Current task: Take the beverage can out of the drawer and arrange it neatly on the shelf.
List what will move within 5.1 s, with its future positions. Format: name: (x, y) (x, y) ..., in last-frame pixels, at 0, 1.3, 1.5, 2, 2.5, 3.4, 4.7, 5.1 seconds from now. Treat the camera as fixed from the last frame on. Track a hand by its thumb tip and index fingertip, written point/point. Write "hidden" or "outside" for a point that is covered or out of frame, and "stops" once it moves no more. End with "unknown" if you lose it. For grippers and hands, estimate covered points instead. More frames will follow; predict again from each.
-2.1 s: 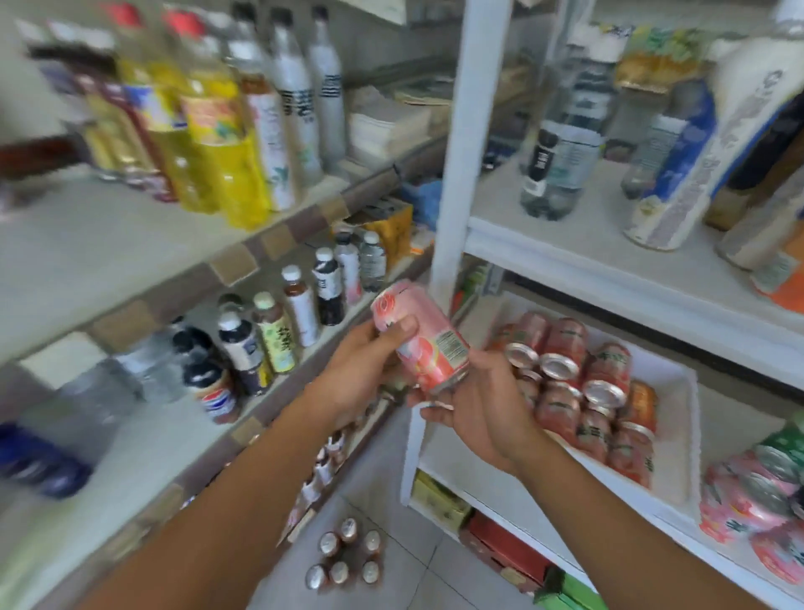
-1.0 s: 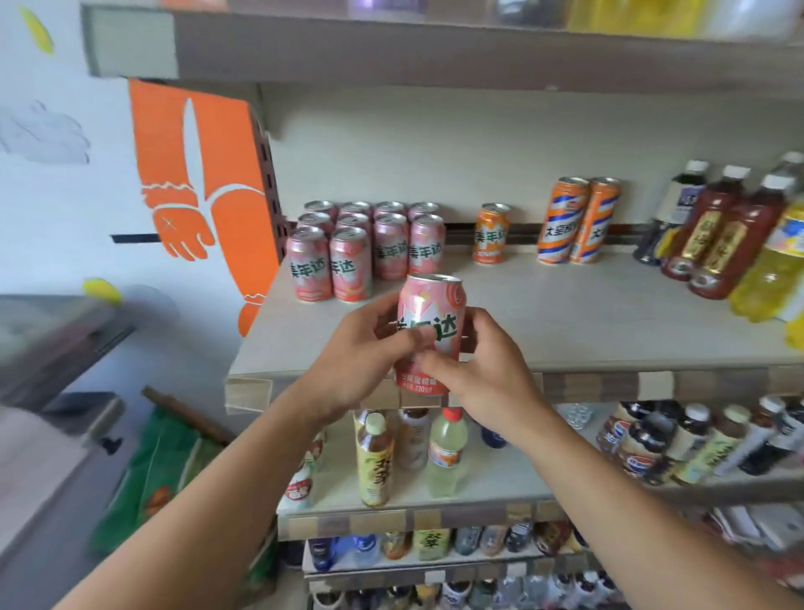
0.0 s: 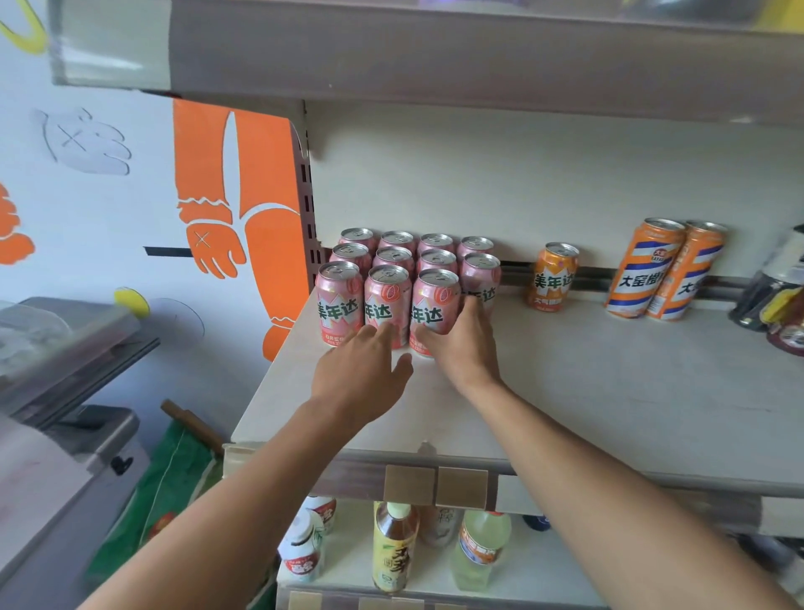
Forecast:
pink Mirinda can: hidden hidden hidden hidden hidden hidden (528, 350) (500, 321)
left hand: (408, 348)/(392, 329) outside outside unknown
right hand: (416, 326)/(451, 310) outside outside unknown

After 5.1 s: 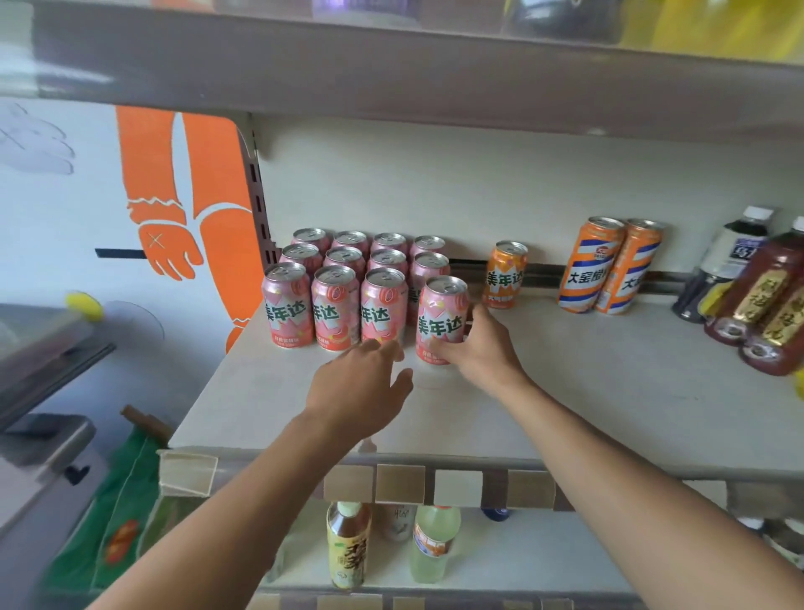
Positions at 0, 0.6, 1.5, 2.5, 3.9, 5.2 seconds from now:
pink Mirinda can: outside outside outside outside outside (504, 462)
left hand: (410, 363)/(402, 346) (401, 354)/(391, 339) (594, 490)/(587, 450) unknown
right hand: (427, 343)/(453, 320) (413, 338)/(437, 313) (635, 542)/(654, 491) unknown

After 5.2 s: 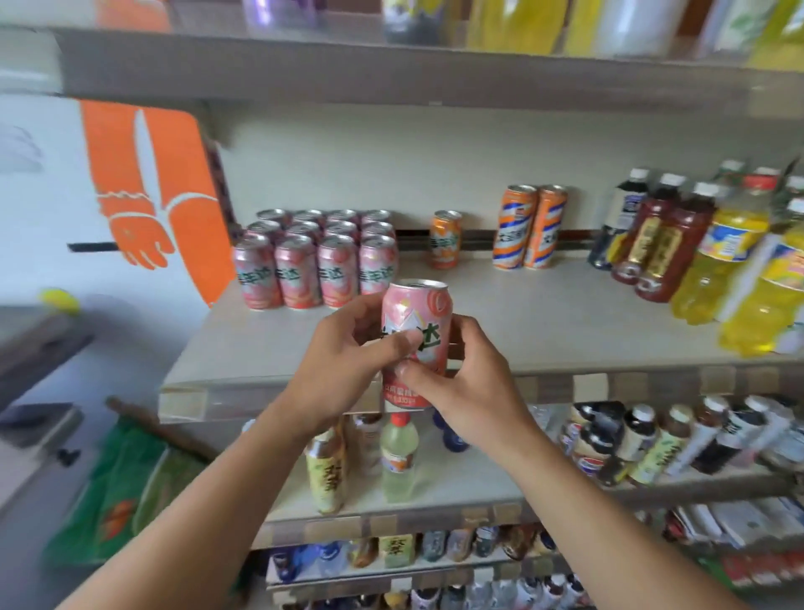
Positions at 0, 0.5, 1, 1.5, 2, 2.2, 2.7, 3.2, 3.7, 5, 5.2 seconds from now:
pink Mirinda can: (416, 342) (283, 307) (251, 294) (248, 292) stops
left hand: (417, 336)/(412, 305) (234, 309)/(229, 297) (212, 309)/(204, 301) (213, 304)/(202, 300) (204, 312)/(195, 301) (245, 324)/(240, 310) (545, 379)/(541, 352) outside outside outside outside
right hand: (397, 367)/(422, 323) (256, 323)/(286, 298) (222, 313)/(265, 289) (220, 311)/(262, 289) (224, 320)/(265, 293) (289, 333)/(309, 306) (564, 406)/(581, 375) outside outside outside outside

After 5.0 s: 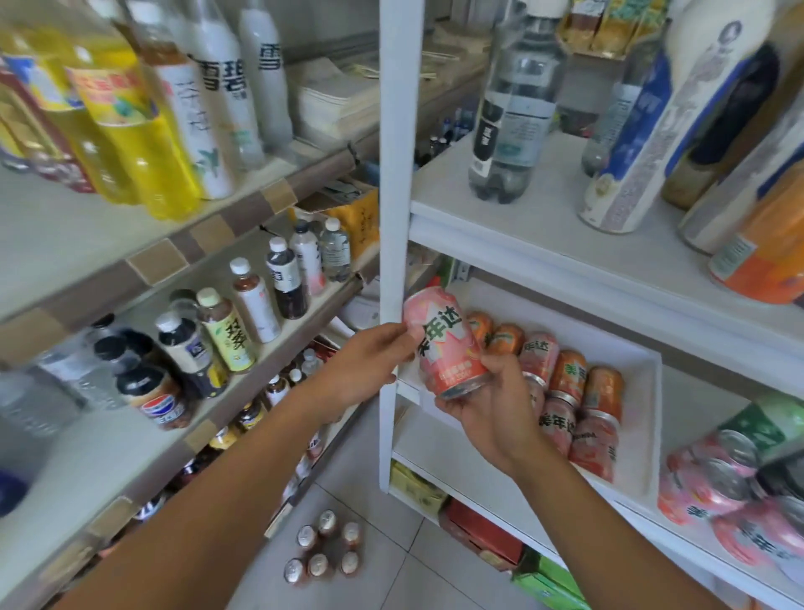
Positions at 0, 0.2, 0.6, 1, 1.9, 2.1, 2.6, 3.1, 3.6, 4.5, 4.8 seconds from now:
pink Mirinda can: (443, 342) (352, 331) outside hidden hidden hidden hidden hidden hidden hidden hidden
left hand: (426, 326)/(426, 341) (337, 321)/(337, 317) outside unknown
right hand: (470, 355)/(440, 348) (379, 356)/(351, 339) outside unknown

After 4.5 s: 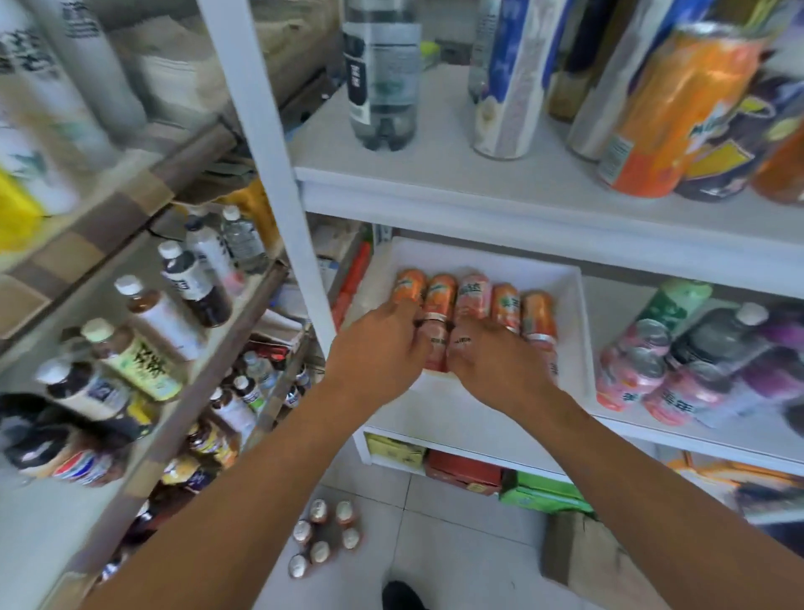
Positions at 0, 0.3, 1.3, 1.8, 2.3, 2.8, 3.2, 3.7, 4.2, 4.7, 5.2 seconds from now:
pink Mirinda can: (465, 337) (467, 350) (448, 322) (304, 329) outside hidden hidden hidden hidden hidden hidden
left hand: (427, 325)/(420, 309) (447, 324)/(440, 314) (427, 318)/(416, 307) (300, 315)/(280, 284) outside unknown
right hand: (455, 347)/(455, 326) (468, 354)/(479, 337) (430, 335)/(460, 286) (286, 358)/(312, 279) outside unknown

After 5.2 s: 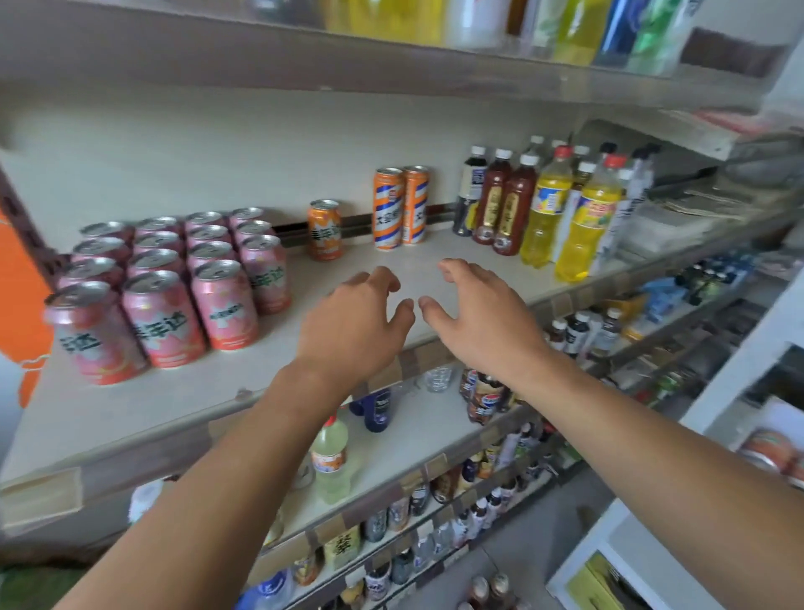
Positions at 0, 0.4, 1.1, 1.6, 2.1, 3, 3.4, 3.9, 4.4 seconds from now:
left hand: (416, 293)/(404, 276) (612, 313)/(594, 303) outside outside outside outside outside outside outside/(798, 421)
right hand: (429, 292)/(447, 256) (616, 320)/(629, 292) outside outside outside outside outside outside outside

